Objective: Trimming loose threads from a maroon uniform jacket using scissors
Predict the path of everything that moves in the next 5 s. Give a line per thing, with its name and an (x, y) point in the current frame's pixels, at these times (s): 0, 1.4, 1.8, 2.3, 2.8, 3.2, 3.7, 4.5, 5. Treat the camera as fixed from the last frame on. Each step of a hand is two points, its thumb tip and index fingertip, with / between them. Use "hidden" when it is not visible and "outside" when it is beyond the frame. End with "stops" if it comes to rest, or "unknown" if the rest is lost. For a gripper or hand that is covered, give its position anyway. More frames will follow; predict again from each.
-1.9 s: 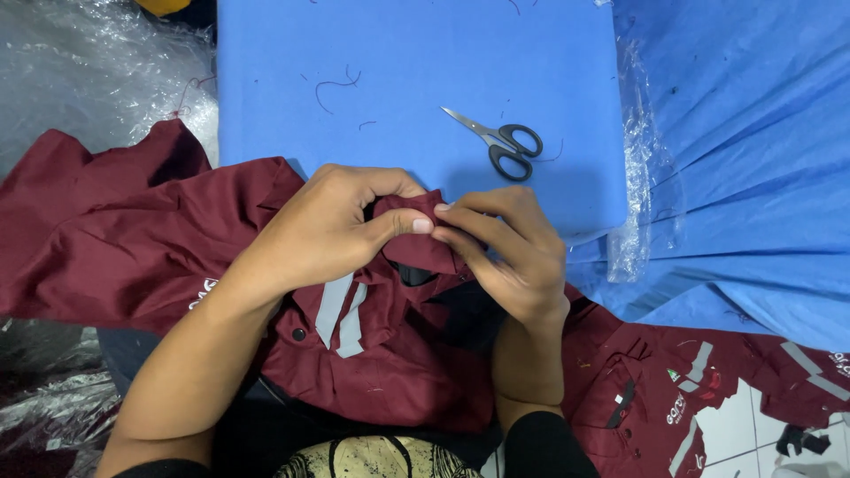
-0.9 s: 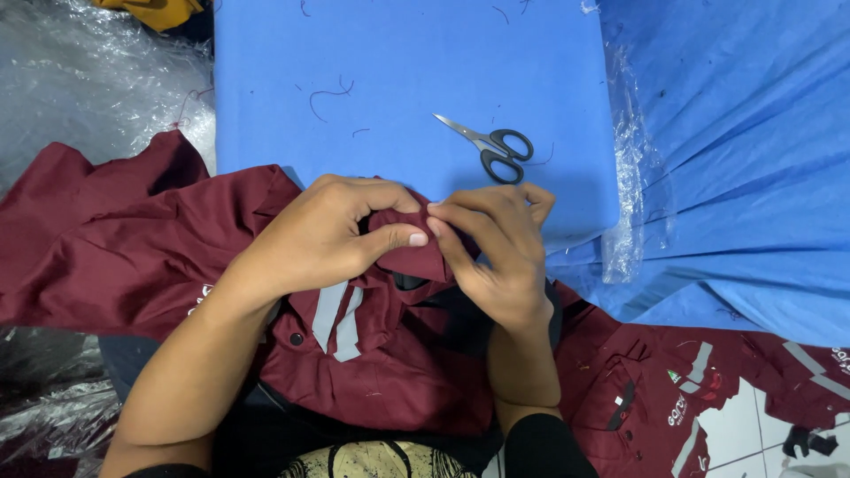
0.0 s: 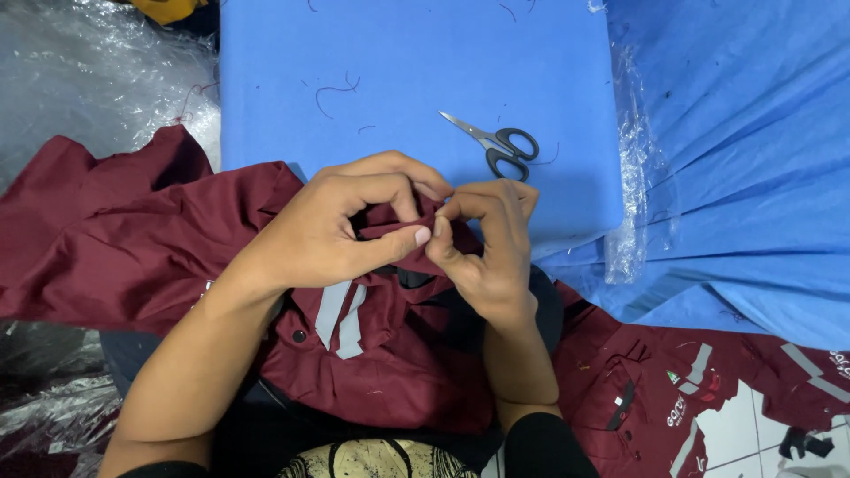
black-handled scissors: (491, 142) (487, 148) (504, 188) (491, 227) (486, 238) (480, 233) (523, 170) (505, 145) (505, 145)
left hand: (425, 233)/(408, 236) (417, 207)/(420, 218) (411, 206)/(419, 214) (413, 211)/(387, 225) (418, 220)/(427, 220) (421, 222)/(428, 222) (417, 218)/(426, 221) (423, 219)/(429, 230) (425, 220)/(440, 229)
right hand: (434, 217)/(445, 216) (496, 167)/(507, 144) (508, 203)/(524, 186) (501, 248)/(518, 223) (498, 264)/(515, 234) (494, 266)/(517, 224) (521, 201)/(547, 184) (450, 236)/(464, 209) (433, 223)/(448, 222)

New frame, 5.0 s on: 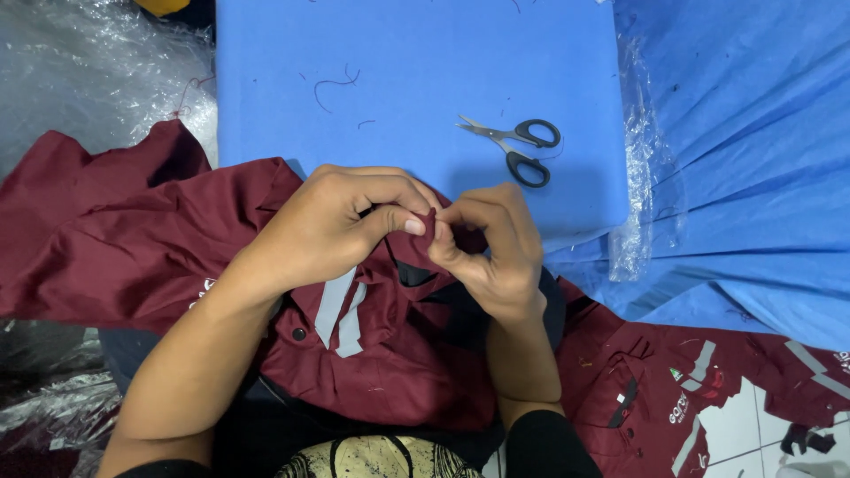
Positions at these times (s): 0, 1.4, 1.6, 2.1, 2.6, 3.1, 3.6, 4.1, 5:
black-handled scissors: (506, 141) (505, 152) (508, 163) (500, 226) (487, 217) (491, 220) (484, 225) (486, 224) (471, 228)
left hand: (425, 218)/(439, 226) (410, 207)/(423, 226) (401, 204)/(421, 225) (407, 204)/(426, 220) (411, 202)/(426, 215) (409, 204)/(426, 223) (406, 207)/(422, 223) (402, 208)/(425, 222) (418, 221)/(424, 226)
right hand: (433, 220)/(448, 219) (539, 161)/(539, 137) (533, 188)/(537, 154) (512, 238)/(530, 213) (507, 229)/(525, 209) (509, 231)/(527, 212) (503, 234)/(518, 216) (504, 230)/(519, 218) (488, 237)/(500, 222)

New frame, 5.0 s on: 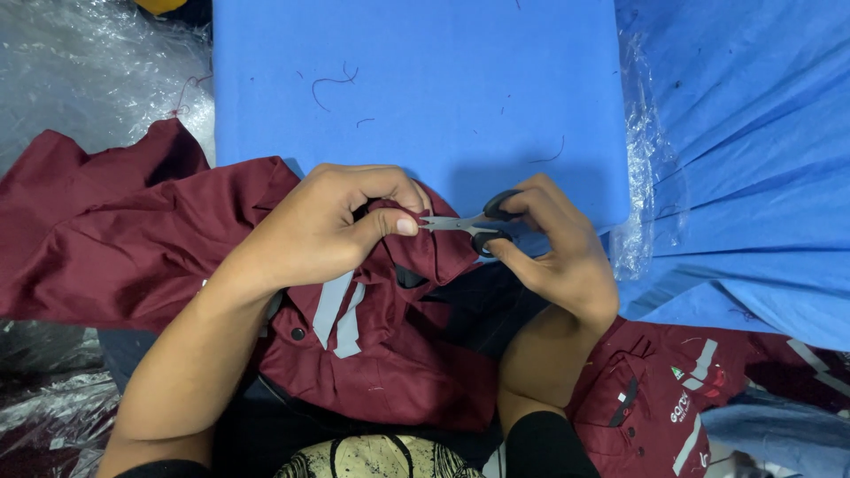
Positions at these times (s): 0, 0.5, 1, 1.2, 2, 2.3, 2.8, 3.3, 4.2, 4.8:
black-handled scissors: (471, 226) (495, 218) (478, 227) (477, 227) (535, 146) (511, 151) stops
left hand: (418, 219)/(424, 224) (414, 218)/(423, 226) (418, 217)/(423, 224) (418, 217)/(423, 224) (424, 218)/(425, 223) (427, 224)/(427, 225) (428, 244)/(441, 231) (426, 224)/(433, 212) (400, 232)/(430, 229) (400, 221)/(424, 225)
right hand: (488, 235)/(501, 220) (503, 237)/(520, 218) (494, 240)/(513, 223) (495, 239)/(512, 223) (547, 160)/(558, 134) (553, 165)/(551, 139) (433, 225)/(434, 218) (509, 175)/(497, 152) (510, 191)/(494, 196) (451, 219)/(473, 196)

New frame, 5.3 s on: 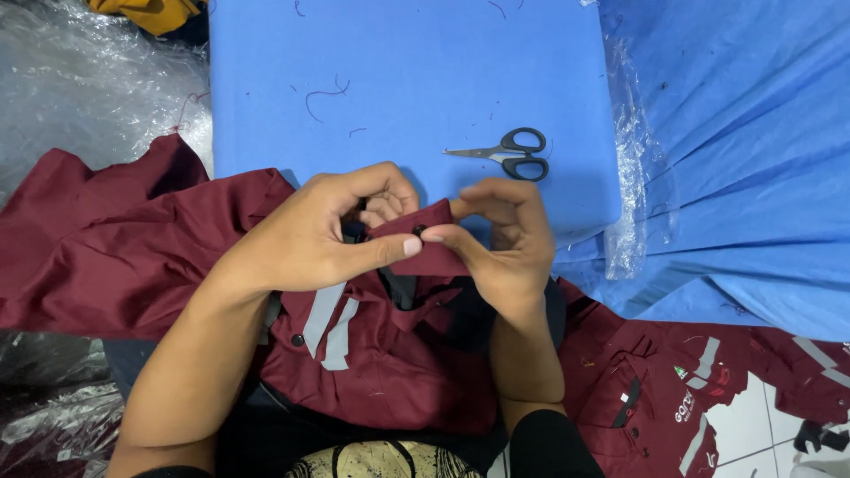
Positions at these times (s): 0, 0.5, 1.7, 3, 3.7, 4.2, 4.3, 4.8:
black-handled scissors: (501, 154) (500, 152) (483, 202) (471, 209) (477, 211) (481, 206) (483, 213) (474, 208)
left hand: (421, 246)/(412, 230) (403, 227)/(362, 233) (400, 198)/(364, 211) (403, 203)/(374, 215) (402, 201)/(374, 214) stops
right hand: (430, 230)/(470, 196) (511, 160)/(508, 133) (501, 225)/(519, 197) (490, 232)/(509, 206) (495, 231)/(513, 210) (501, 231)/(519, 204) (503, 237)/(522, 211) (492, 233)/(512, 205)

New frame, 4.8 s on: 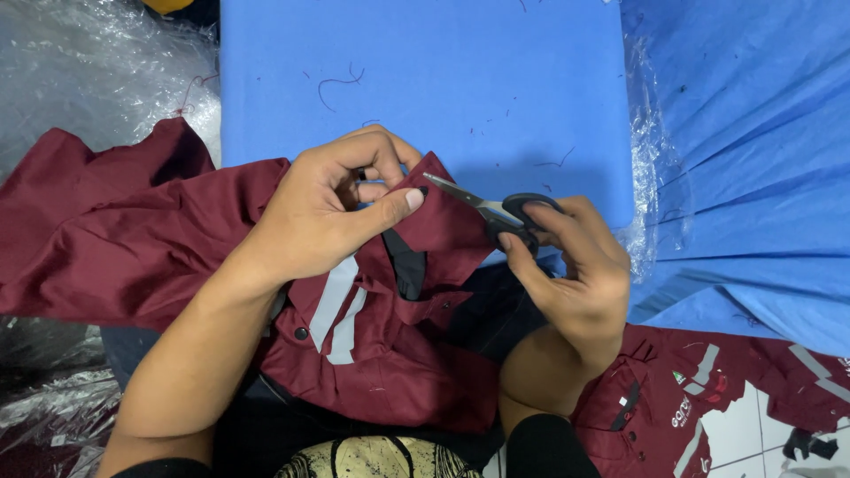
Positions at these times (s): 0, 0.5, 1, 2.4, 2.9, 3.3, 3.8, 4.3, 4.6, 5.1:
black-handled scissors: (489, 208) (477, 198) (470, 202) (521, 256) (466, 216) (462, 214) (467, 211) stops
right hand: (506, 234)/(529, 207) (496, 229)/(514, 191) (491, 229)/(494, 196) (500, 274)/(563, 287) (475, 235)/(516, 259) (471, 236)/(515, 261) (476, 229)/(514, 255) (479, 232)/(516, 255) (478, 231)/(517, 259) (473, 229)/(509, 254)

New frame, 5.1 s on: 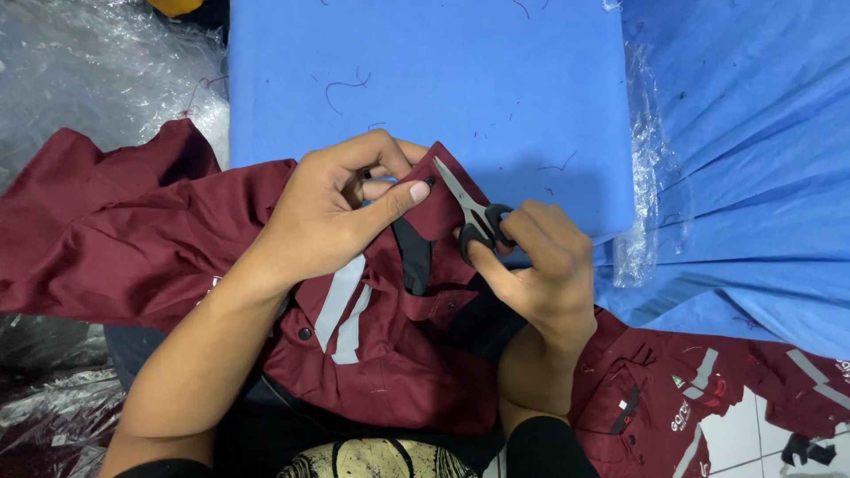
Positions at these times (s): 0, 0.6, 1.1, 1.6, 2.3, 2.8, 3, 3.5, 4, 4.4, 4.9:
black-handled scissors: (471, 208) (470, 215) (470, 220) (476, 221) (470, 229) (460, 233) (459, 232) (566, 162) (505, 123) stops
left hand: (422, 188)/(399, 202) (427, 192)/(405, 200) (429, 196)/(415, 154) (413, 175)/(418, 173) (401, 162)/(413, 171) (405, 164)/(417, 174) (408, 166)/(419, 177) (403, 155)/(409, 161) (399, 145)/(406, 154) (450, 243)/(444, 165) (394, 246)/(458, 213)
right hand: (476, 232)/(512, 257) (477, 237)/(516, 258) (478, 241)/(517, 255) (484, 242)/(521, 258) (488, 249)/(525, 284) (475, 249)/(514, 289) (476, 248)/(513, 288) (532, 175)/(550, 175) (541, 166)/(531, 156) (480, 198)/(486, 198) (488, 196)/(475, 191)

